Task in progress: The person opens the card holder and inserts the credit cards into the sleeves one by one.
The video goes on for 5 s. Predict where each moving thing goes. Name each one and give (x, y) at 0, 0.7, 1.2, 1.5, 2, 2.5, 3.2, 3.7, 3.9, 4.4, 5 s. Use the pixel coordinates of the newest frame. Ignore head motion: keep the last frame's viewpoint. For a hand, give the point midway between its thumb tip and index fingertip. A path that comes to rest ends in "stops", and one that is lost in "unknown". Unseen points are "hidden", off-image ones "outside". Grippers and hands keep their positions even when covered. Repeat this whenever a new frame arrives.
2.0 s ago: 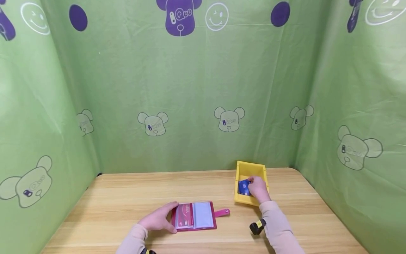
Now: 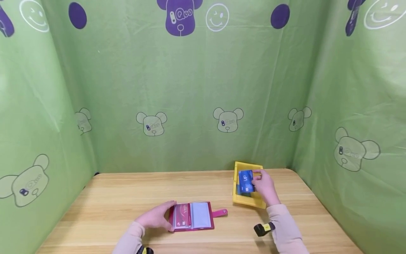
dark blue credit card: (247, 181) (220, 190) (206, 199) (204, 200) (198, 195) (186, 205) (187, 214) (186, 214) (187, 214) stops
left hand: (186, 214) (198, 193) (205, 197) (207, 198) (201, 193) (191, 198) (192, 206) (191, 206) (192, 206) stops
right hand: (263, 176) (235, 185) (221, 193) (219, 194) (219, 192) (220, 209) stops

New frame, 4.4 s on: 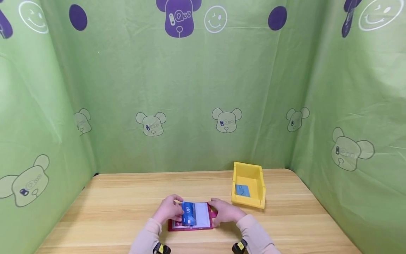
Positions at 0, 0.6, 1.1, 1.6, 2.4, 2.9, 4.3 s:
dark blue credit card: (188, 214) (189, 215) (196, 215) (199, 215) (199, 215) (199, 214) hidden
left hand: (194, 206) (194, 207) (199, 207) (203, 211) (204, 210) (206, 211) (188, 211)

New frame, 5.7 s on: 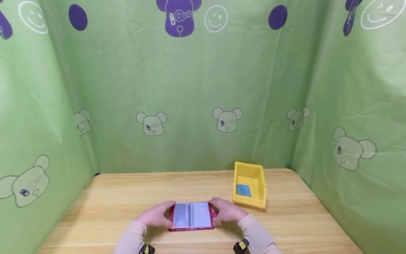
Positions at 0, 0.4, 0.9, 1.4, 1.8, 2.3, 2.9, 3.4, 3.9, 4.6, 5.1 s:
light blue credit card: (244, 190) (244, 190) (244, 190) (243, 191) (242, 190) (241, 188) (241, 186) (243, 182) (228, 187) (202, 208) (198, 211)
right hand: (221, 210) (231, 190) (249, 175) (250, 179) (253, 177) (253, 176) (253, 181) (257, 177) (241, 181) (215, 199) (210, 203)

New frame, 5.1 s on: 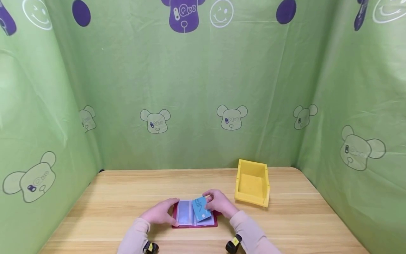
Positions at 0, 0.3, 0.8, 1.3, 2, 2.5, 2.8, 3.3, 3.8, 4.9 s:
magenta card holder: (194, 214) (194, 215) (194, 214) (194, 215) (194, 215) (195, 214) (195, 214) (195, 214) (199, 213) (205, 212)
light blue credit card: (201, 209) (199, 210) (194, 211) (192, 211) (188, 212) (186, 212) (186, 212) (186, 212) (191, 209) hidden
right hand: (213, 201) (211, 203) (209, 201) (207, 201) (205, 201) (216, 202) (222, 209) (222, 210) (222, 211) (234, 210)

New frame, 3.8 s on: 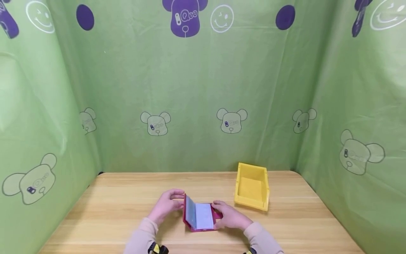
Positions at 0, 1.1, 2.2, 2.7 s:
left hand: (194, 198) (210, 212) stops
right hand: (221, 214) (234, 214) (215, 210) (215, 211)

